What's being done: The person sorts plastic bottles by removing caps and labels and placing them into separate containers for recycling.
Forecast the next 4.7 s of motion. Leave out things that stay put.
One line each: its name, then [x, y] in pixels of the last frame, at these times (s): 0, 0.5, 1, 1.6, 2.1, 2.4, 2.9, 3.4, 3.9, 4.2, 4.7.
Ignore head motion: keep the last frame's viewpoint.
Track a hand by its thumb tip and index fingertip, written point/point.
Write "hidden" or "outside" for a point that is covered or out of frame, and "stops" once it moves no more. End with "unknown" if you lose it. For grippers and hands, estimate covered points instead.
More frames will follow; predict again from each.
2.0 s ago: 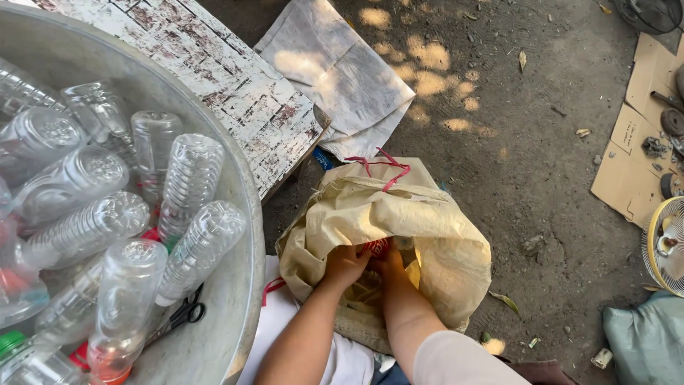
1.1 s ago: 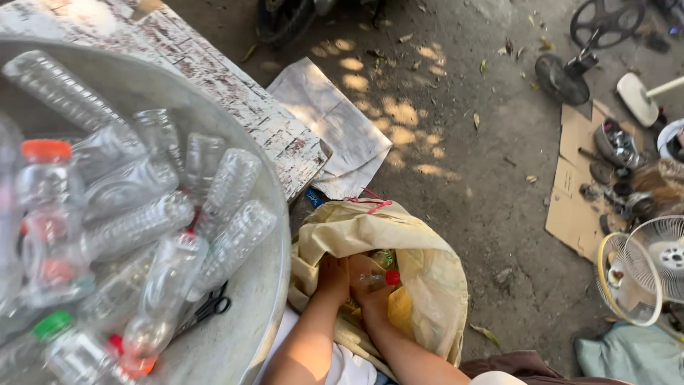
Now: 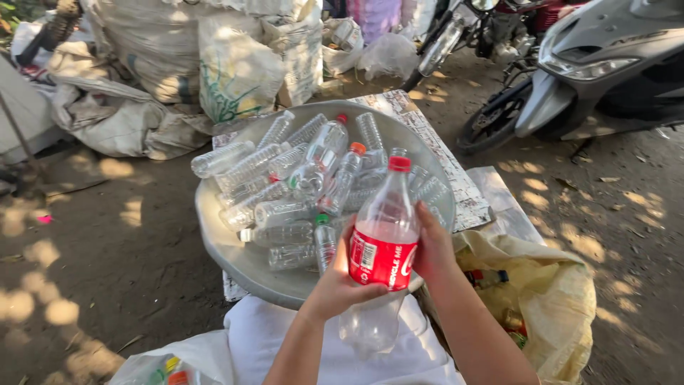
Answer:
large clear Coca-Cola bottle with red cap and label: [383, 257] [328, 239] [332, 236] [319, 218] [311, 221] [315, 225] stops
black-handled scissors: hidden hidden [383, 271] [402, 250] [366, 287] [373, 272] [368, 277] [367, 276] [371, 271] [366, 272] [371, 269]
left hand: [393, 292]/[359, 217] [308, 239]/[287, 219] [316, 237]/[303, 223] [332, 227]/[294, 203] [310, 229]/[289, 208] [313, 237]/[290, 212] [312, 239]/[288, 214] [313, 240]/[287, 215] stops
right hand: [424, 202]/[399, 203] [371, 265]/[379, 262] [386, 255]/[394, 264] [416, 255]/[414, 250] [366, 309]/[370, 306] [378, 289]/[379, 295] [376, 296]/[378, 299] [375, 296]/[378, 300] [366, 294]/[382, 283] [372, 296]/[375, 295] [373, 291]/[382, 286]

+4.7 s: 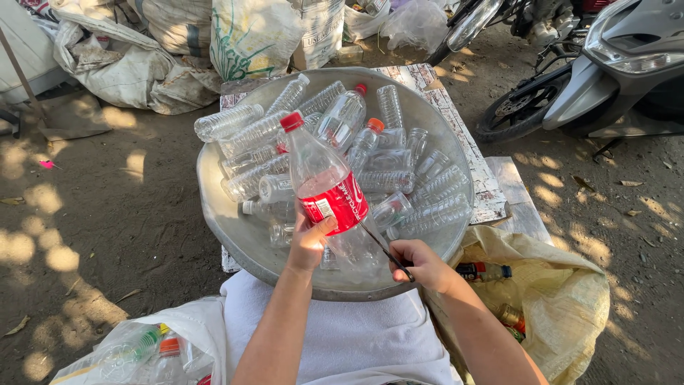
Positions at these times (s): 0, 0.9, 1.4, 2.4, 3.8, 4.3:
large clear Coca-Cola bottle with red cap and label: [333, 204] [330, 202] [330, 204] [340, 206] [346, 210] [347, 208]
black-handled scissors: [388, 253] [395, 252] [386, 257] [386, 248] [384, 234] [386, 234]
left hand: [335, 216]/[308, 183] [331, 217]/[301, 187] [327, 219]/[305, 190] [339, 221]/[314, 183] [347, 227]/[321, 185] [348, 226]/[321, 183]
right hand: [389, 277]/[396, 271] [401, 272]/[394, 263] [395, 280]/[394, 279] [384, 268]/[388, 266] [381, 257]/[385, 254] [382, 257]/[387, 251]

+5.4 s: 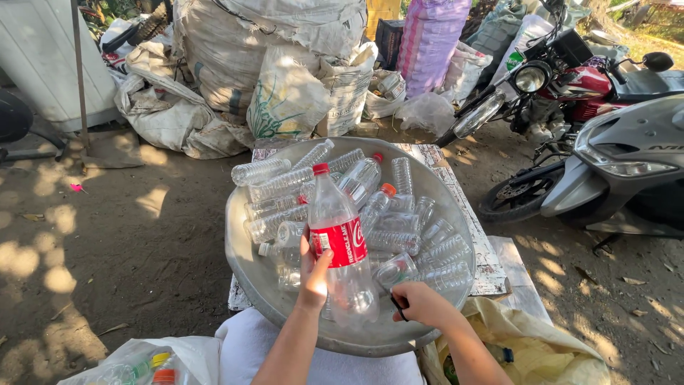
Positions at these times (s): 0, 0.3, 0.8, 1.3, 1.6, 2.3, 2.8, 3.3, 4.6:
large clear Coca-Cola bottle with red cap and label: [340, 244] [342, 256] [344, 254] [349, 249] [350, 249] [347, 253] stops
black-handled scissors: [394, 303] [385, 325] [376, 302] hidden hidden hidden hidden hidden hidden
left hand: [328, 255]/[314, 222] [328, 259]/[318, 227] [335, 250]/[320, 222] [362, 268]/[331, 229] [351, 260]/[342, 236] [338, 255]/[338, 245] [343, 258]/[336, 260] [346, 261]/[339, 263] [341, 263]/[337, 264]
right hand: [399, 319]/[408, 307] [397, 337]/[393, 326] [375, 252]/[369, 237] [361, 256]/[375, 229] [358, 258]/[375, 229] [350, 262]/[371, 233] [349, 261]/[371, 234] [355, 259]/[375, 234] [352, 264]/[375, 237]

